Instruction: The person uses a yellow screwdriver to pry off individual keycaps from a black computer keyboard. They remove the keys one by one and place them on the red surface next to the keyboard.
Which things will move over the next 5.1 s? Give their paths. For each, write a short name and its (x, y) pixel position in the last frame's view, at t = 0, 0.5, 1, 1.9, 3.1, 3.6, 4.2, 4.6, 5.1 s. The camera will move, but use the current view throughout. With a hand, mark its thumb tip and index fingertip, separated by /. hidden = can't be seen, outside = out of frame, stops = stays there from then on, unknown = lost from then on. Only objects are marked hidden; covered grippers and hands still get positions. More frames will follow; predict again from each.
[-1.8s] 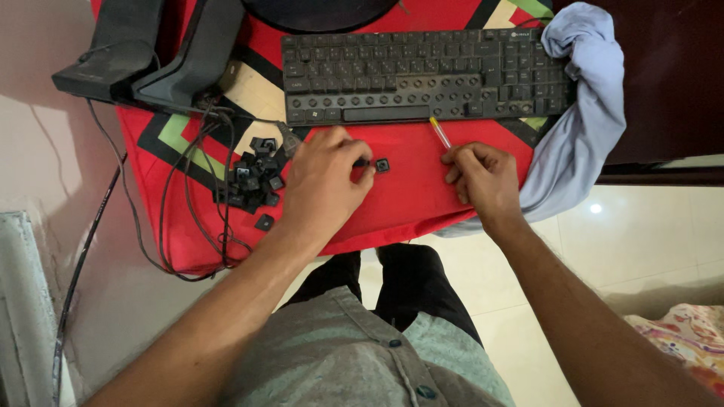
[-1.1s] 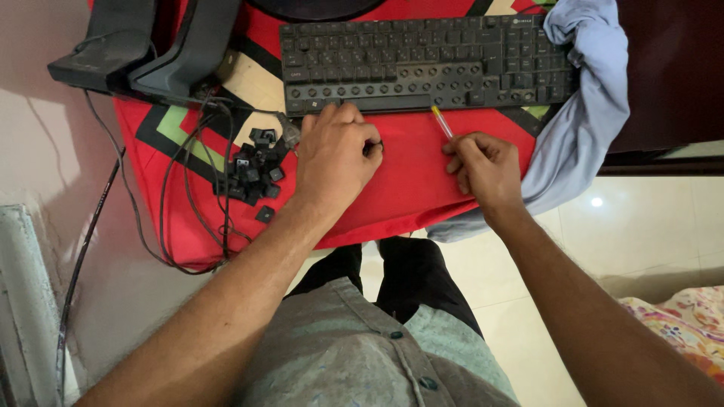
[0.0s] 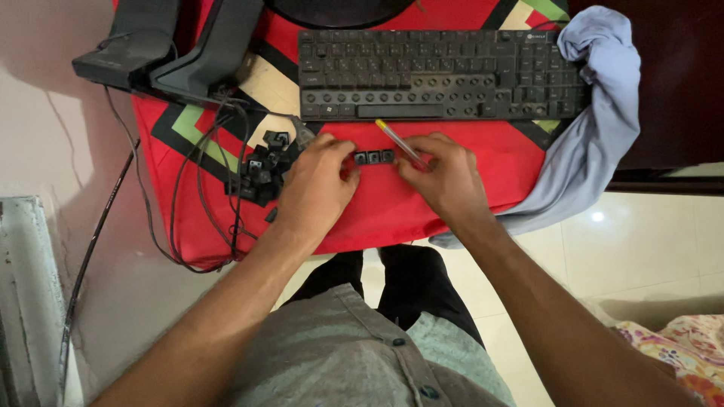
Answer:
clear and yellow pen-like screwdriver: (411, 153) (413, 148) (451, 150) (445, 146) stops
pile of black keycaps: (264, 171) (264, 171) (264, 171) (264, 171) (260, 160) (258, 146) (250, 133) (246, 145) (238, 150)
left hand: (355, 172)/(351, 147) (367, 169)/(363, 158) (327, 221)/(342, 177) (292, 275)/(290, 249) (319, 205)/(316, 186) (286, 178)/(272, 166) (287, 168)/(277, 149) (294, 210)/(278, 186) (288, 203)/(254, 170)
right hand: (402, 163)/(402, 149) (399, 162)/(402, 142) (443, 148)/(439, 151) (441, 146)/(433, 150) (440, 147)/(431, 156) stops

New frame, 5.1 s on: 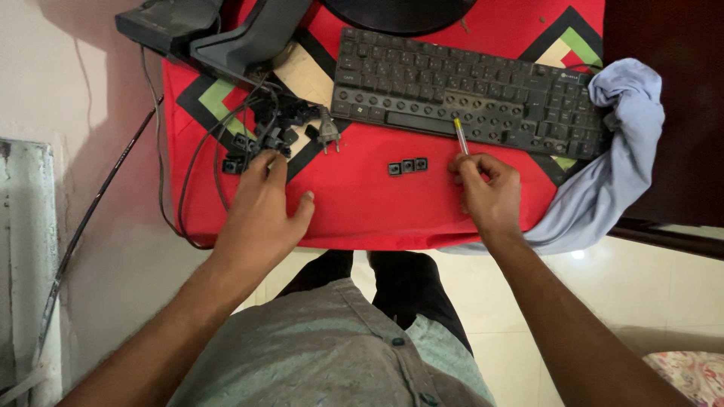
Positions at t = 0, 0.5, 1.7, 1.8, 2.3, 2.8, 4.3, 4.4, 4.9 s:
clear and yellow pen-like screwdriver: (467, 159) (467, 159) (468, 159) (469, 159) (468, 160) (468, 161) (461, 133) (461, 134) (455, 138)
pile of black keycaps: (268, 132) (267, 131) (281, 121) stops
left hand: (309, 193)/(280, 155) (213, 167)/(220, 166) (226, 115)/(244, 118) (224, 117)/(242, 122) (228, 117)/(243, 125) (384, 184)/(387, 160) (421, 170)/(415, 107) stops
right hand: (466, 163)/(452, 169) (464, 159)/(452, 168) (467, 163)/(453, 169) (467, 163)/(453, 168) (466, 161)/(454, 169) (477, 161)/(455, 171) (453, 129)/(452, 123) (453, 126)/(452, 122) (451, 126)/(442, 132)

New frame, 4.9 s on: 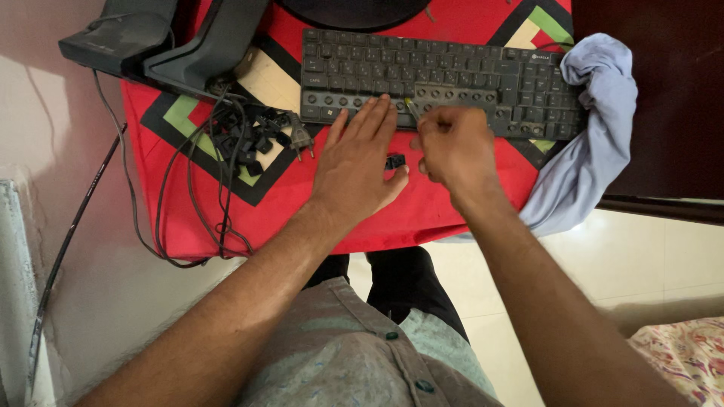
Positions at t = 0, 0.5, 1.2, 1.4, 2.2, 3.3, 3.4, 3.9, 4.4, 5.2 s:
clear and yellow pen-like screwdriver: (432, 132) (416, 145) (417, 146) (417, 146) (418, 144) (414, 157) stops
left hand: (404, 170)/(390, 106) (396, 181)/(393, 112) (391, 178)/(394, 112) (393, 180)/(393, 112) (394, 147)/(404, 103) (399, 163)/(406, 106) (401, 165)/(405, 105) (400, 165)/(407, 107) (397, 166)/(406, 105) (404, 170)/(408, 102)
right hand: (427, 121)/(419, 127) (412, 137)/(423, 131) (415, 136)/(421, 131) (412, 137)/(423, 131) (414, 141)/(424, 132) (422, 185)/(424, 179) (422, 183)/(425, 180) (416, 184)/(420, 181) (414, 184)/(417, 180) (420, 193)/(421, 187)

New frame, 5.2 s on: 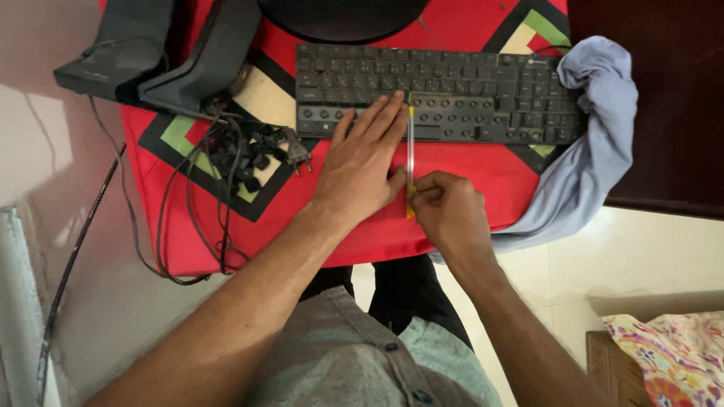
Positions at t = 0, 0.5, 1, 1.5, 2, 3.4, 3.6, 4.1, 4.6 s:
black keycap: hidden hidden (402, 98) (400, 98) (396, 101) (359, 184) stops
left hand: (401, 175)/(404, 107) (399, 152)/(401, 108) (405, 115)/(402, 87) (406, 110)/(401, 94) (409, 106)/(403, 95) (360, 192)/(354, 186) (360, 195)/(353, 191) (354, 178)/(351, 172) (355, 190)/(350, 185)

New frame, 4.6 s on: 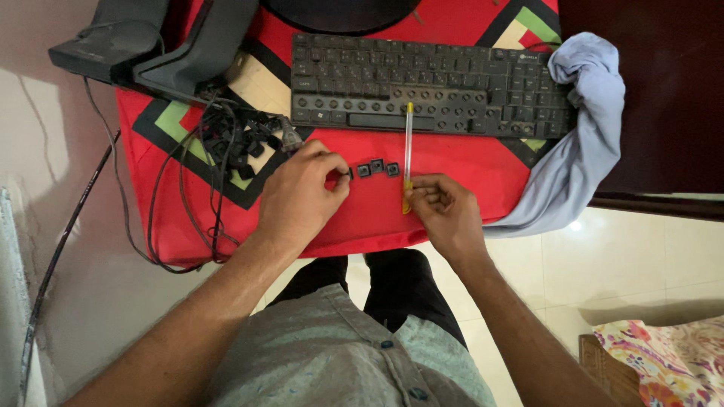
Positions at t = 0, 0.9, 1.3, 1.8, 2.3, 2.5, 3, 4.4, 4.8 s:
clear and yellow pen-like screwdriver: (408, 157) (408, 157) (408, 154) (408, 134) (403, 140) (401, 141) (394, 138) (384, 151) (387, 151)
left hand: (345, 180)/(341, 175) (354, 158)/(348, 151) (368, 144)/(366, 103) (374, 154)/(367, 103) (375, 155)/(368, 103) (375, 156)/(368, 101) (374, 157)/(368, 103) (376, 153)/(377, 98) (368, 154)/(373, 104)
right hand: (410, 194)/(411, 185) (410, 195)/(410, 185) (415, 190)/(414, 180) (419, 157)/(425, 143) (409, 156)/(416, 146) (405, 156)/(414, 146) (395, 153)/(399, 142) (393, 173)/(391, 166) (395, 174)/(393, 167)

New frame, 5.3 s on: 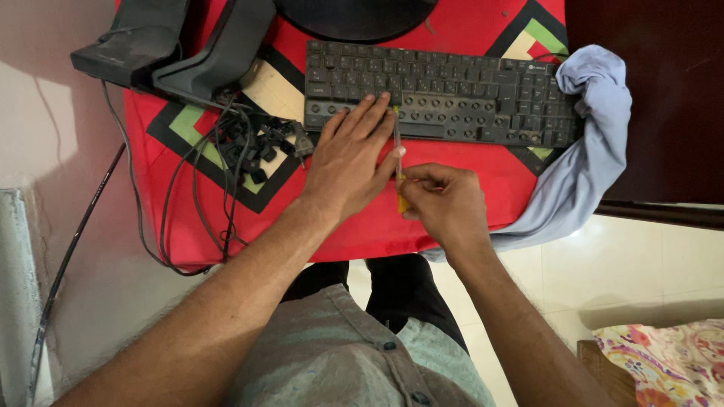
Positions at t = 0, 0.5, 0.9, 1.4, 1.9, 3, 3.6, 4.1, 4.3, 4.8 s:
clear and yellow pen-like screwdriver: (398, 159) (398, 159) (397, 160) (396, 161) (395, 162) (403, 162) (421, 174) (420, 178) stops
black keycap: (396, 98) (396, 98) (396, 98) (396, 98) hidden hidden (389, 95) (374, 76) (373, 80) (378, 93)
left hand: (398, 153)/(388, 116) (400, 154)/(390, 113) (399, 153)/(390, 111) (398, 156)/(389, 109) (399, 160)/(389, 111) (384, 118)/(404, 89) (397, 103)/(393, 88) (373, 86)/(368, 78) (371, 94)/(369, 88) (376, 104)/(373, 95)
right hand: (405, 184)/(403, 176) (403, 186)/(403, 177) (401, 186)/(399, 178) (400, 189)/(400, 180) (401, 190)/(399, 185) (413, 194)/(413, 184) (430, 209)/(429, 197) (426, 212)/(425, 200) stops

